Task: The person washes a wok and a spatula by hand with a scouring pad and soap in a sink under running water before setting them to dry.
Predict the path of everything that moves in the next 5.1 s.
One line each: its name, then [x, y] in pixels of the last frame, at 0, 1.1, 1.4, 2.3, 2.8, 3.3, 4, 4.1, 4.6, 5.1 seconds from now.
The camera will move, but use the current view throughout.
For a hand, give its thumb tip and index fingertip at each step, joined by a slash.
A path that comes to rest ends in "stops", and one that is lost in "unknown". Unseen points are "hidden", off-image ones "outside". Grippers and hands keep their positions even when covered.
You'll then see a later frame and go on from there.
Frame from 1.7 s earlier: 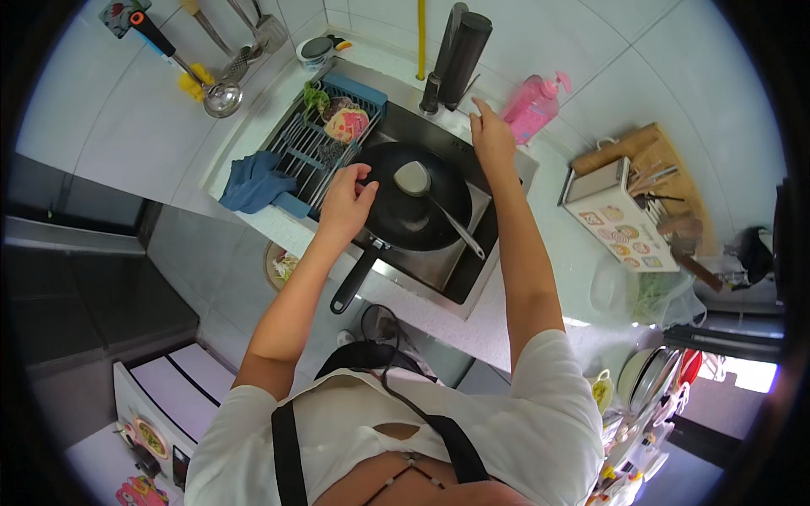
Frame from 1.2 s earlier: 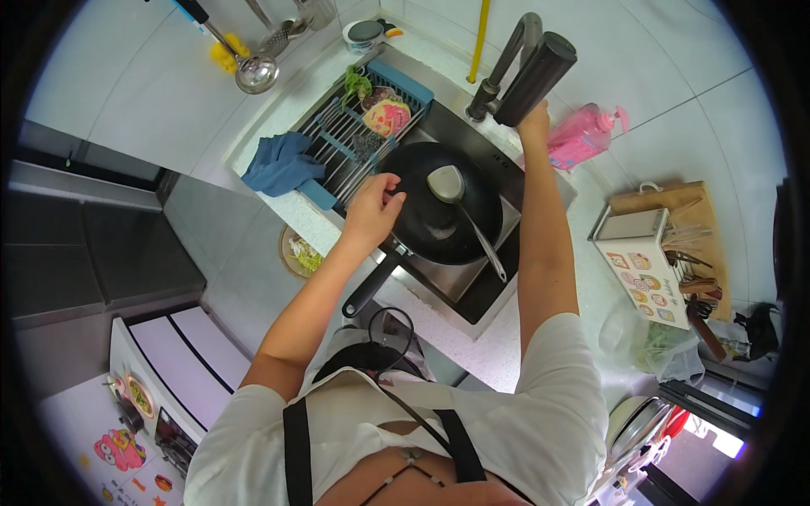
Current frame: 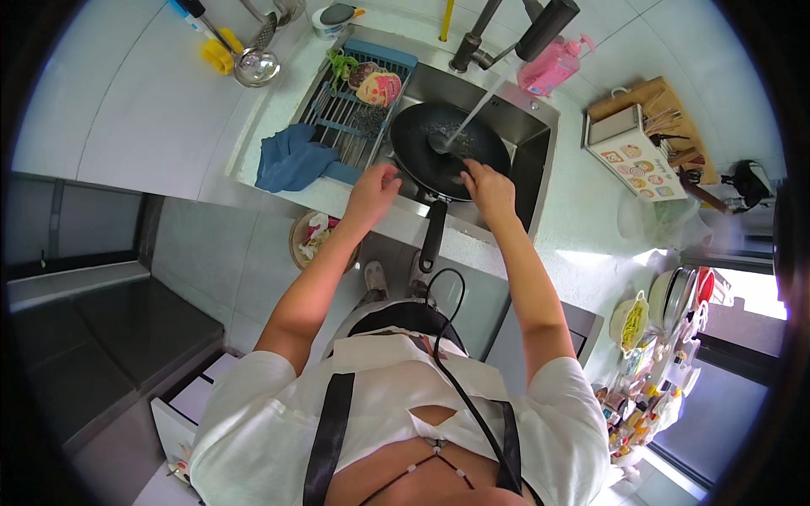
metal spatula: [458, 158] [409, 165] stops
steel wool scouring pad: [368, 119] [368, 119] [366, 115] [554, 125] [581, 105] [588, 82] [582, 68] stops
left hand: [398, 182]/[393, 172] [351, 211]/[346, 206] [352, 220]/[347, 212] [475, 154]/[469, 145] [535, 105]/[529, 95] [563, 52]/[555, 45] [580, 41]/[571, 45] [578, 40]/[570, 43] [573, 35]/[568, 41] [569, 38]/[564, 43]
right hand: [467, 174]/[471, 162] [380, 115]/[378, 111] [373, 118]/[377, 115] [550, 130]/[553, 120] [580, 107]/[570, 100] [590, 85]/[581, 83] [584, 72]/[572, 69] stops

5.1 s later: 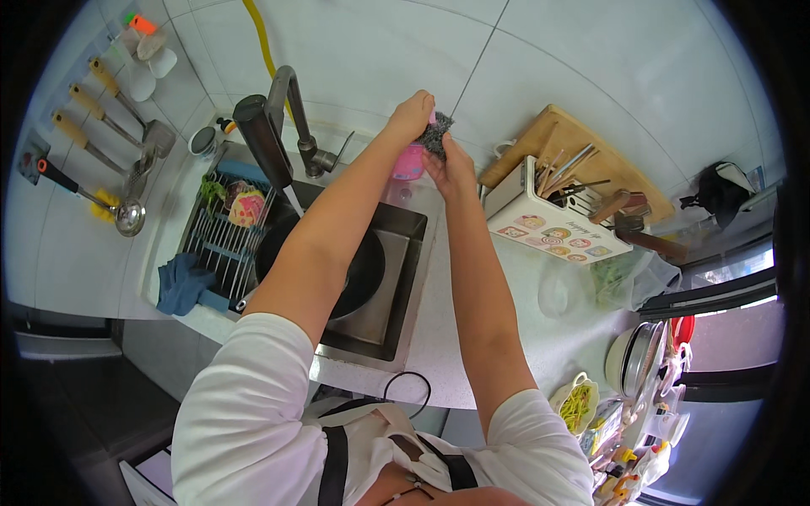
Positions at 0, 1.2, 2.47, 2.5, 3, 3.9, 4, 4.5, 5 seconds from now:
metal spatula: [243, 302] [243, 302] [302, 235] [302, 233] [303, 229] [296, 232] [294, 238] [286, 275] [281, 294]
steel wool scouring pad: [435, 133] [379, 208] [329, 211] [329, 211] [331, 220] [327, 231] [326, 233] [301, 238] [288, 274]
left hand: [429, 99]/[429, 106] [321, 243]/[320, 235] [306, 219]/[302, 212] [308, 215]/[303, 209] [310, 200]/[306, 190] [298, 213]/[302, 224] [293, 216]/[303, 231] [306, 259]/[307, 263] [290, 303]/[286, 309]
right hand: [448, 135]/[436, 136] [394, 206]/[384, 208] [327, 219]/[332, 205] [326, 217]/[331, 205] [332, 213]/[332, 209] [322, 240]/[328, 224] [320, 244]/[325, 226] [314, 252]/[306, 241] [301, 277]/[293, 270]

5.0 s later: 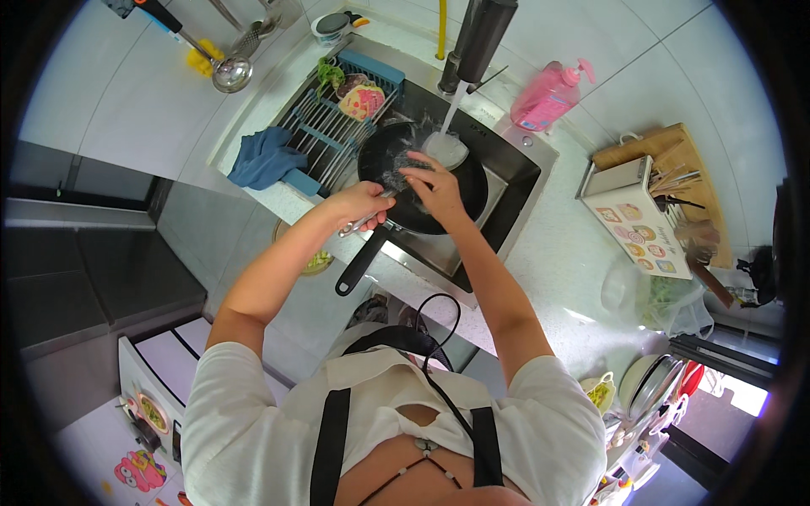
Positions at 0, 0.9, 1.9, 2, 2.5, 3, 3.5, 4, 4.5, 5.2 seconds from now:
metal spatula: [397, 188] [393, 207] [384, 163] [384, 170] [390, 175] [396, 177] [403, 160] [416, 161] [395, 172] [393, 182]
steel wool scouring pad: [399, 173] [434, 152] [466, 143] [455, 144] [435, 151] [445, 152] [467, 152] [392, 180] [425, 163] [430, 162]
left hand: [394, 203]/[387, 208] [383, 232]/[378, 233] [331, 211]/[334, 200] [331, 211]/[333, 199] [335, 211]/[339, 200] [335, 209]/[339, 202] [353, 201]/[356, 188] [368, 188]/[369, 178] [362, 192]/[361, 186] [363, 203]/[362, 193]
right hand: [412, 180]/[405, 171] [440, 155]/[431, 144] [473, 151]/[472, 135] [463, 149]/[460, 133] [440, 155]/[432, 143] [452, 148]/[443, 138] [461, 157]/[467, 143] [399, 189]/[390, 170] [428, 170]/[419, 162] [430, 170]/[424, 165]

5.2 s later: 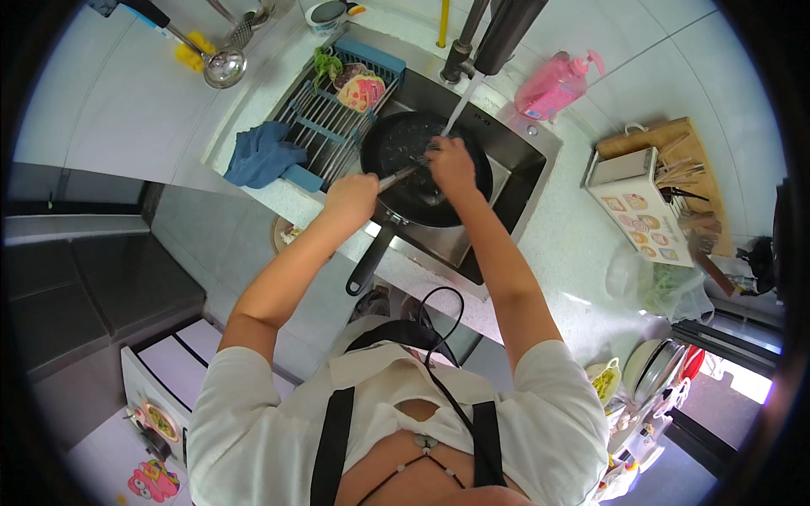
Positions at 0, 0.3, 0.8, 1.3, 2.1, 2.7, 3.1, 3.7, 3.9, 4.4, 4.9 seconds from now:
metal spatula: [399, 176] [402, 182] [386, 175] [402, 176] [392, 152] [424, 141] [458, 114] [461, 92] [467, 90] [462, 115] [461, 118]
steel wool scouring pad: [434, 153] [443, 150] [473, 163] [474, 175] [474, 176] [466, 159] hidden hidden hidden hidden hidden
left hand: [369, 198]/[367, 188] [362, 214]/[359, 203] [359, 213]/[351, 205] [397, 176]/[398, 188] [351, 196]/[352, 179] [423, 123]/[432, 125] [470, 98]/[471, 110] [476, 97]/[470, 90] [486, 94]/[478, 83] [455, 56]/[461, 70] [396, 71]/[415, 79]
right hand: [434, 161]/[428, 156] [449, 156]/[439, 145] [473, 163]/[469, 156] [475, 167]/[472, 165] [471, 173]/[471, 168] [460, 162]/[465, 149] [448, 128]/[455, 110] [443, 119]/[450, 109] [450, 123]/[453, 112] [465, 140]/[470, 144] [474, 119]/[485, 130]

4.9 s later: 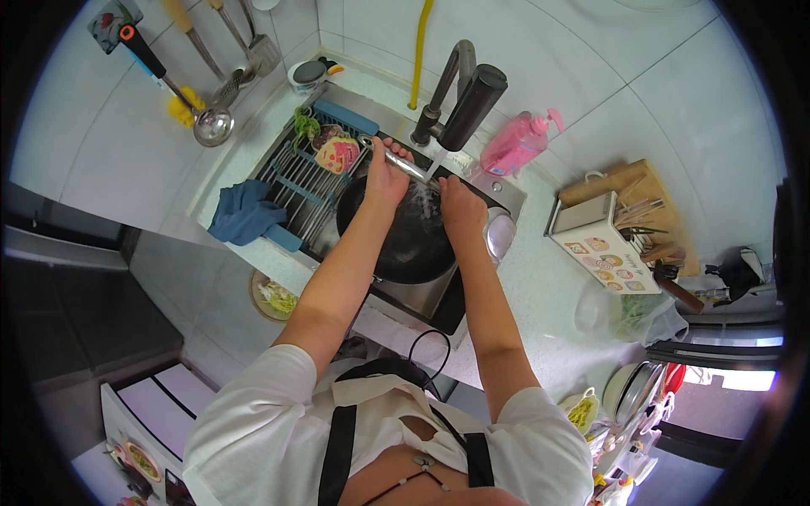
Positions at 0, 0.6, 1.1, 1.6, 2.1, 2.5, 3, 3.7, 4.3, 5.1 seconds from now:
metal spatula: [430, 181] [450, 189] [441, 198] [446, 194] [430, 176] [420, 157] [392, 166] [381, 178] [418, 190] [447, 196]
left hand: [372, 136]/[389, 144] [404, 130]/[414, 151] [391, 121]/[409, 136] [431, 140]/[435, 144] [421, 143]/[424, 137] [405, 130]/[403, 122] [344, 133]/[341, 127] [336, 153]/[334, 146] [390, 147]/[388, 142] [414, 170]/[420, 169]
right hand: [442, 182]/[453, 191] [464, 193]/[473, 201] [443, 200]/[443, 216] [458, 189]/[455, 210] [442, 174]/[437, 197] [432, 146]/[423, 166] [411, 181]/[412, 174] [399, 190]/[408, 201] [428, 197]/[434, 218] [459, 200]/[463, 203]

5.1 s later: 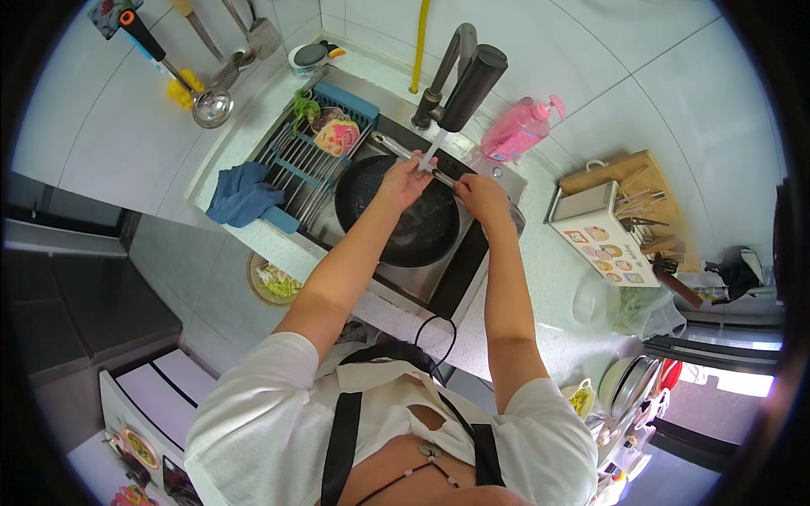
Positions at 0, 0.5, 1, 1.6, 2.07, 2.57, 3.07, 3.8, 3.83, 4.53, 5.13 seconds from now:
metal spatula: [445, 180] [439, 177] [393, 158] [360, 168] [367, 159] [354, 173] [347, 179] [347, 199] [348, 199] [353, 179] [368, 184]
left hand: [413, 154]/[419, 152] [379, 135]/[395, 140] [338, 127]/[344, 126] [282, 150]/[284, 152] [301, 135]/[307, 133] [294, 152]/[293, 147] [303, 160]/[299, 152] [297, 207]/[296, 203] [292, 203]/[292, 200] [290, 175]/[295, 173] [294, 176]/[298, 174]
right hand: [458, 184]/[462, 187] [459, 186]/[465, 188] [417, 167]/[421, 171] [432, 168]/[428, 164] [447, 167]/[436, 165] [435, 173]/[434, 164] [411, 192]/[408, 198] [426, 178]/[408, 169] [433, 178]/[412, 166] [431, 157]/[433, 162] [435, 162]/[437, 170]

